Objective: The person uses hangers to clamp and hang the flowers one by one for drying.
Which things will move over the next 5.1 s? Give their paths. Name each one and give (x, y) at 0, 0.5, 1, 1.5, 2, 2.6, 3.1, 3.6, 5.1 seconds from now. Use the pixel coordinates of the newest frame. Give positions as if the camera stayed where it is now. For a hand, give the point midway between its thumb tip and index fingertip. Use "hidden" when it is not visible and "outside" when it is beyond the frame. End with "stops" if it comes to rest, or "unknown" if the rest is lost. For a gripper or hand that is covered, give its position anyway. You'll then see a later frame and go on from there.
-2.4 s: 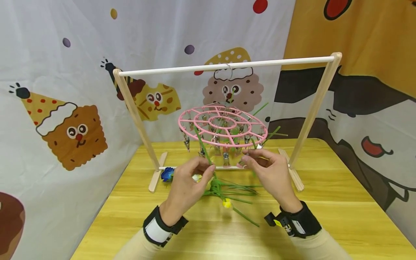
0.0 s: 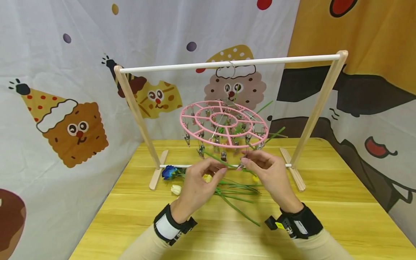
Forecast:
small yellow tulip: (235, 168) (242, 167) (250, 158) (257, 153) (264, 147) stops
large pale yellow flower: (207, 178) (207, 178) (207, 178) (207, 178) (207, 178) (207, 178) (206, 172) (205, 171) (184, 166)
left hand: (229, 171) (222, 177) (215, 186) (213, 189) (218, 192) (232, 194) (233, 182) (234, 182) (220, 174)
right hand: (246, 159) (252, 156) (257, 152) (265, 146) (270, 140) (272, 139) (276, 144) (274, 152) (269, 162)

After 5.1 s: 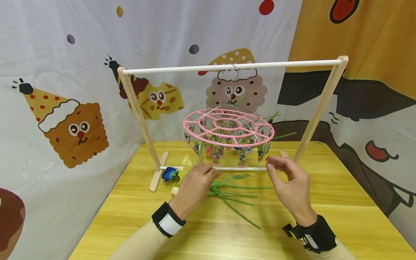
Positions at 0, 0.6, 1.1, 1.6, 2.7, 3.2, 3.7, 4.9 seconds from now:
large pale yellow flower: (190, 166) (186, 169) (209, 199) (219, 194) (234, 189) (245, 190) (251, 187) (249, 178)
left hand: (221, 176) (217, 181) (217, 177) (220, 171) (227, 167) (233, 168) (240, 168) (242, 169)
right hand: (270, 164) (267, 161) (264, 159) (261, 154) (257, 158) (257, 159) (253, 162) (254, 159)

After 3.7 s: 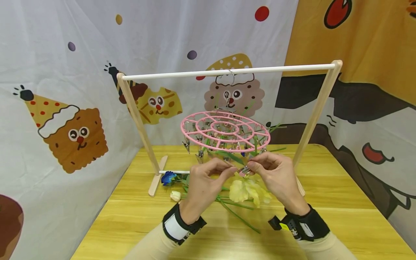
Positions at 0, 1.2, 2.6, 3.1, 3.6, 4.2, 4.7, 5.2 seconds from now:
large pale yellow flower: (248, 189) (247, 181) (248, 185) (249, 180) (252, 177) (256, 171) (258, 170) (260, 168)
left hand: (238, 171) (240, 172) (240, 170) (236, 175) (232, 180) (223, 185) (217, 187) (214, 189)
right hand: (251, 164) (252, 162) (251, 161) (256, 158) (260, 157) (265, 154) (269, 151) (272, 148)

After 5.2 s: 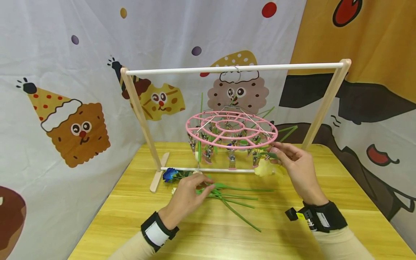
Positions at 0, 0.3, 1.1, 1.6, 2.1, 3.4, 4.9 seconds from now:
large pale yellow flower: (264, 167) (266, 166) (269, 162) stops
blue rose: (171, 176) (171, 176) (171, 176) (171, 176) (171, 176) (170, 175) (207, 170)
left hand: (216, 187) (213, 189) (209, 191) (213, 192) (208, 187) (200, 184) (216, 183)
right hand: (276, 148) (278, 147) (278, 144) (288, 150) (283, 167) (239, 186) (230, 181)

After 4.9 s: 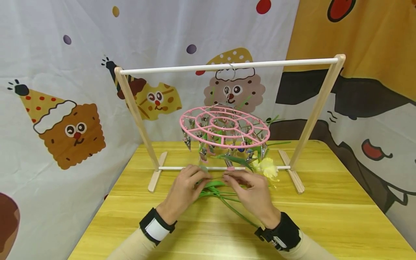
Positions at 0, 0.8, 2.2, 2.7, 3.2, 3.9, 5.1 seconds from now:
blue rose: (203, 169) hidden (225, 201) (241, 192) (245, 188) (246, 182) (251, 176)
left hand: (213, 182) (214, 184) (216, 174) (219, 175) (224, 171) (228, 168) (216, 180)
right hand: (227, 179) (227, 177) (239, 159) (238, 163) (238, 165) (237, 163) (255, 153)

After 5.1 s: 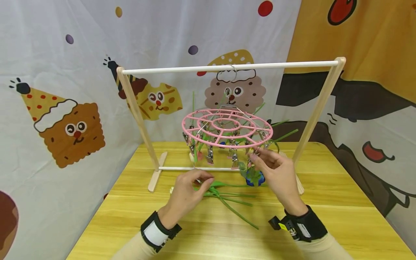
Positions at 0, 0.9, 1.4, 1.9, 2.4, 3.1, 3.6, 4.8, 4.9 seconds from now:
left hand: (216, 181) (213, 194) (214, 196) (214, 195) (216, 188) (226, 181) (221, 174) (219, 166) (219, 166)
right hand: (255, 154) (272, 162) (263, 181) (249, 191) (256, 184) (239, 172) (244, 170) (236, 158) (237, 159)

